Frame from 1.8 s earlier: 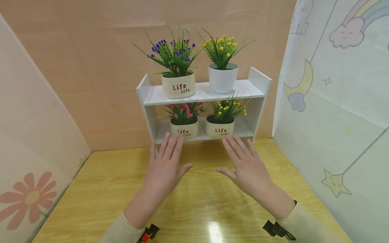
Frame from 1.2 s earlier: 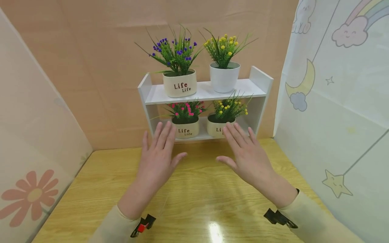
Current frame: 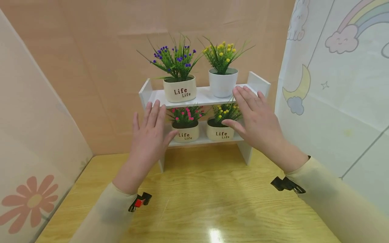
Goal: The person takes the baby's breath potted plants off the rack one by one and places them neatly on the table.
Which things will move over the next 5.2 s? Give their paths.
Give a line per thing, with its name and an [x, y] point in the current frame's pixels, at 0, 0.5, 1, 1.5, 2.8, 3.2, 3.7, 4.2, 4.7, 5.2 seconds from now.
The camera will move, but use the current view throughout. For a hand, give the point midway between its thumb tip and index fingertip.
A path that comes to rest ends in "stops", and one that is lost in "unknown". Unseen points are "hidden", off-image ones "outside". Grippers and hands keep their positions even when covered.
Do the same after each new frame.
yellow flowers in round white pot: [223, 74] [223, 74] [223, 74] [223, 74] [222, 75] [222, 75] [227, 71] [234, 68] [247, 75] [263, 91]
right hand: [232, 106] [238, 87] [236, 75] [234, 69] [230, 68] [228, 69] [232, 64] [240, 63] [252, 69] [267, 90]

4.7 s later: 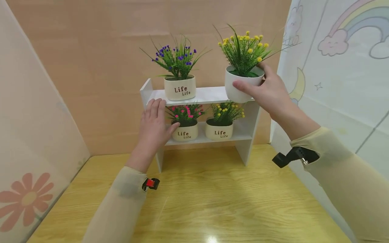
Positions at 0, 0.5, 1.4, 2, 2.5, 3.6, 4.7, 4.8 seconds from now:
yellow flowers in round white pot: [244, 73] [259, 88] [272, 123] [273, 143] [273, 150] [273, 162] [270, 168] [270, 168]
right hand: [249, 67] [263, 87] [279, 135] [280, 149] [277, 151] [281, 167] [275, 171] [275, 172]

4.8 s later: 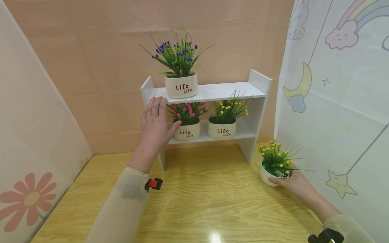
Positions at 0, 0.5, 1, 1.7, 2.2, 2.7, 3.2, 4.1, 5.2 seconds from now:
right hand: [280, 171] [280, 171] [283, 170] [300, 164] [306, 156] [301, 142] [279, 123] [233, 82] [207, 76]

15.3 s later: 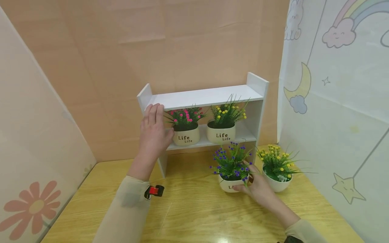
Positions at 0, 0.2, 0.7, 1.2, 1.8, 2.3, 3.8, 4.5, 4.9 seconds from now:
right hand: [242, 174] [243, 176] [246, 178] [247, 180] [248, 181] [249, 181] [263, 185] [266, 172] [265, 153]

